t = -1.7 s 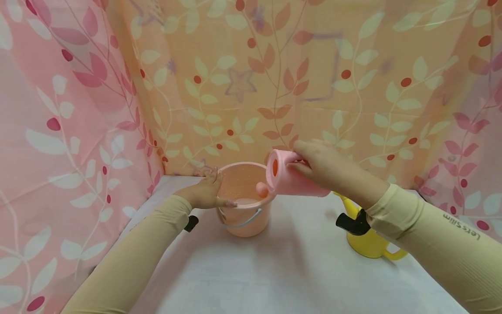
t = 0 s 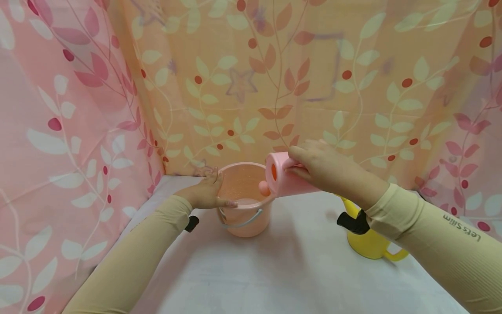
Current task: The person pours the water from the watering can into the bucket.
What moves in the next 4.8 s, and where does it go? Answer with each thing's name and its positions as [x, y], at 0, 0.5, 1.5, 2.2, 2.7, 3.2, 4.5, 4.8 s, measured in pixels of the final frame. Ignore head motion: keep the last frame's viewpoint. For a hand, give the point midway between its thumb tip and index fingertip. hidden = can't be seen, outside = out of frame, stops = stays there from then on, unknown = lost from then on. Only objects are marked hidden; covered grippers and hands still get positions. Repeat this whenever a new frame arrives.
pink watering can: [296, 176] [297, 175] [306, 176] [320, 185] [330, 197] [336, 210] [321, 254] [318, 257]
right hand: [290, 171] [296, 170] [313, 168] [336, 178] [351, 188] [362, 203] [346, 247] [343, 251]

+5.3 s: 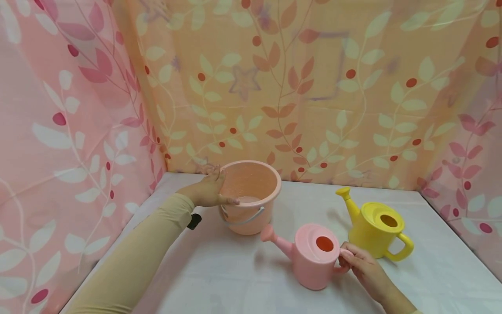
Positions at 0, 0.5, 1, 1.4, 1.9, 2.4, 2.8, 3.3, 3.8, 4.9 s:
right hand: [342, 258] [341, 262] [341, 257] [350, 248] [395, 231] [414, 235] [412, 235] [408, 242] [396, 249] [405, 248]

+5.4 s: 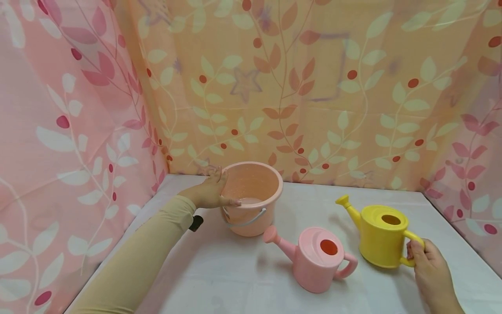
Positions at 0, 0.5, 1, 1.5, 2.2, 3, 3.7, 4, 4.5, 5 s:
yellow watering can: [384, 236] [387, 220] [384, 206] [366, 196] [344, 178] [324, 178] [315, 178] stops
right hand: [410, 245] [418, 228] [418, 211] [400, 197] [375, 174] [347, 167] [333, 166] [330, 165] [329, 163] [326, 163]

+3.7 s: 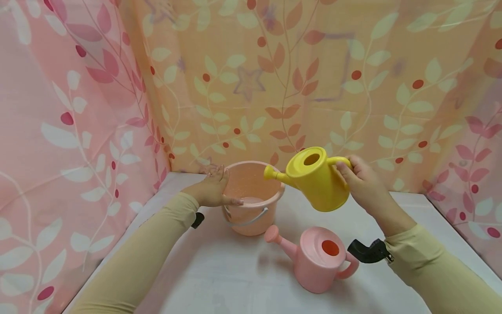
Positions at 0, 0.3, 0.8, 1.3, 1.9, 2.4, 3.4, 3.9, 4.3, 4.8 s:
right hand: [336, 167] [333, 166] [332, 164] [330, 163] stops

